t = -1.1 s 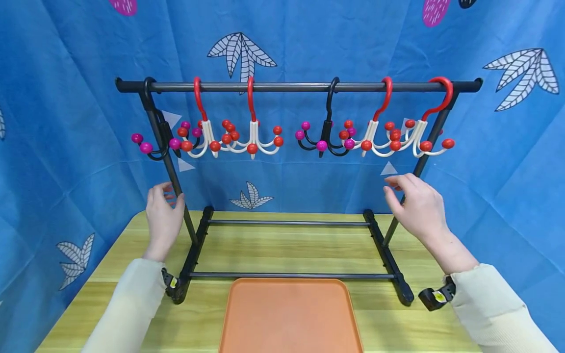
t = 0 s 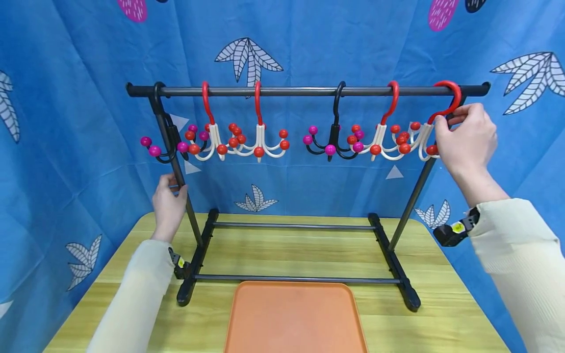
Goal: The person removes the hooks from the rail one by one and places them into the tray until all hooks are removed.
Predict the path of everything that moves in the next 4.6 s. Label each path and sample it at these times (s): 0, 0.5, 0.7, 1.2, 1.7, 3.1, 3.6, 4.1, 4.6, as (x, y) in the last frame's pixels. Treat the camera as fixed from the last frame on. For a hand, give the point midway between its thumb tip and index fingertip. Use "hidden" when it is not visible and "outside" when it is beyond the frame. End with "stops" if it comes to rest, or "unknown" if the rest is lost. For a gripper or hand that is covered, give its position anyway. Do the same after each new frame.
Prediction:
red and white multi-prong hook: (426, 131) (429, 130) (432, 122) (443, 112) (453, 125) (376, 242) (355, 270) (343, 289) (341, 299)
right hand: (451, 114) (443, 103) (445, 96) (465, 82) (479, 93) (386, 229) (362, 259) (349, 280) (347, 293)

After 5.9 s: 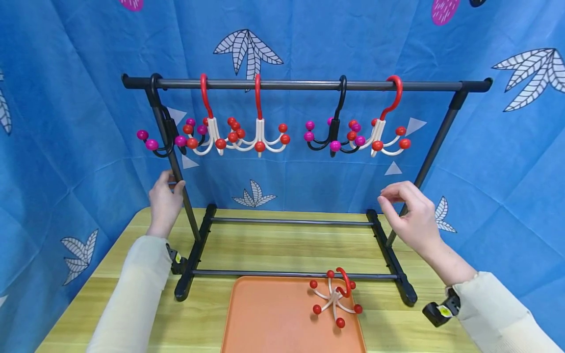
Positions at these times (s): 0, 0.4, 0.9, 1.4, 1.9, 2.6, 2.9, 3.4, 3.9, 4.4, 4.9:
red and white multi-prong hook: (380, 127) (380, 127) (380, 127) (379, 128) (390, 119) (399, 136) (393, 158) (368, 195) (334, 224) (316, 248) (307, 273)
right hand: (381, 197) (382, 169) (395, 113) (392, 102) (402, 91) (416, 110) (410, 136) (382, 176) (341, 209) (321, 234) (310, 257)

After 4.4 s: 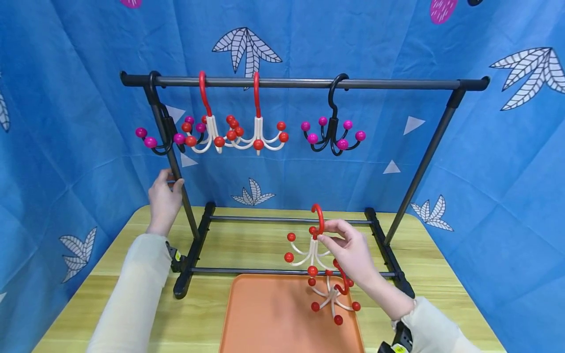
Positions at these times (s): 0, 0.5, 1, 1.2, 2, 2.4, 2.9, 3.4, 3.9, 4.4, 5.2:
red and white multi-prong hook: (314, 246) (305, 270) (303, 285) (304, 290) (306, 294) stops
right hand: (320, 232) (309, 255) (305, 271) (306, 277) (309, 287) (322, 248) (336, 179) (338, 116) (329, 105) (333, 98) (336, 109)

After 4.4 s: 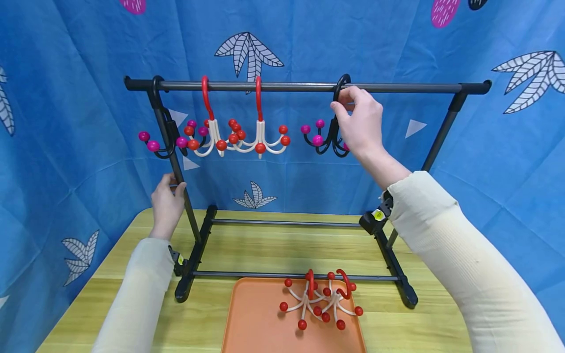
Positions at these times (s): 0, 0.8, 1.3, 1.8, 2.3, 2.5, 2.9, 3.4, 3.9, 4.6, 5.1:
black hook with magenta balls: (335, 126) (338, 135) (328, 165) (312, 201) (296, 232) (292, 240) (282, 263) (275, 288) (272, 298) stops
right hand: (334, 101) (337, 112) (328, 146) (310, 183) (295, 215) (290, 226) (281, 248) (273, 274) (270, 288) (271, 297) (277, 277)

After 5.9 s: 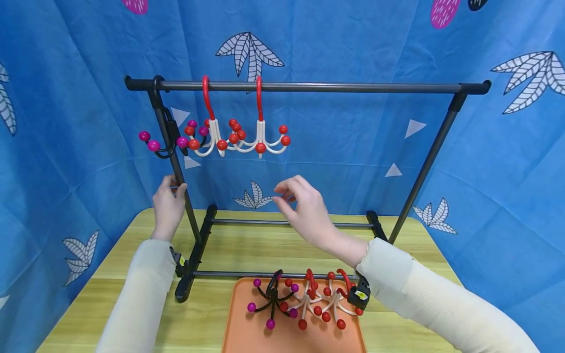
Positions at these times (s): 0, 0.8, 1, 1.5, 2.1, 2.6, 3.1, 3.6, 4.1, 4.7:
red and white multi-prong hook: (260, 128) (260, 128) (260, 128) (260, 127) (278, 118) (294, 131) (306, 159) (316, 192) (330, 232) (332, 271)
right hand: (276, 195) (269, 130) (266, 117) (262, 107) (282, 96) (304, 111) (318, 138) (330, 175) (346, 218) (346, 257)

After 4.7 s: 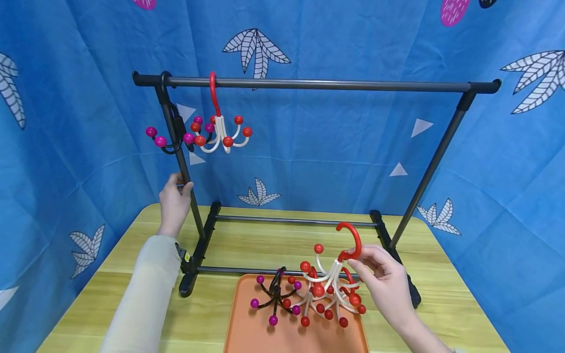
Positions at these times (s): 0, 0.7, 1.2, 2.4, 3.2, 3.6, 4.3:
red and white multi-prong hook: (335, 269) (344, 307) (354, 320) (348, 326) (342, 329) stops
right hand: (350, 256) (355, 296) (363, 304) (359, 320) (350, 328) (362, 307) (398, 218)

